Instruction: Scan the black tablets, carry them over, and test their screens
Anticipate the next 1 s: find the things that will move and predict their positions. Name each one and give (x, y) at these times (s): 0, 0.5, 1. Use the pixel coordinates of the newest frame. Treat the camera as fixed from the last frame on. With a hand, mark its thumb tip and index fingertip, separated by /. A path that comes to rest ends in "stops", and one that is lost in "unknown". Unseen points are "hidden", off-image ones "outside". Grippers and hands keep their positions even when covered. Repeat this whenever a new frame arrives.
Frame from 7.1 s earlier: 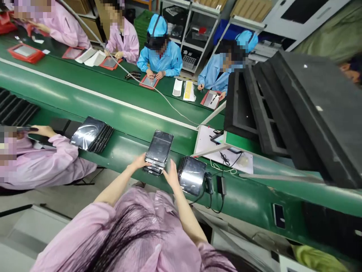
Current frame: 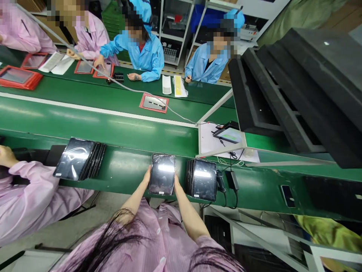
stack of black tablets: (162, 175) (164, 182) (214, 192)
right hand: (172, 169)/(168, 174) (177, 175)/(170, 178) (230, 187)/(222, 191)

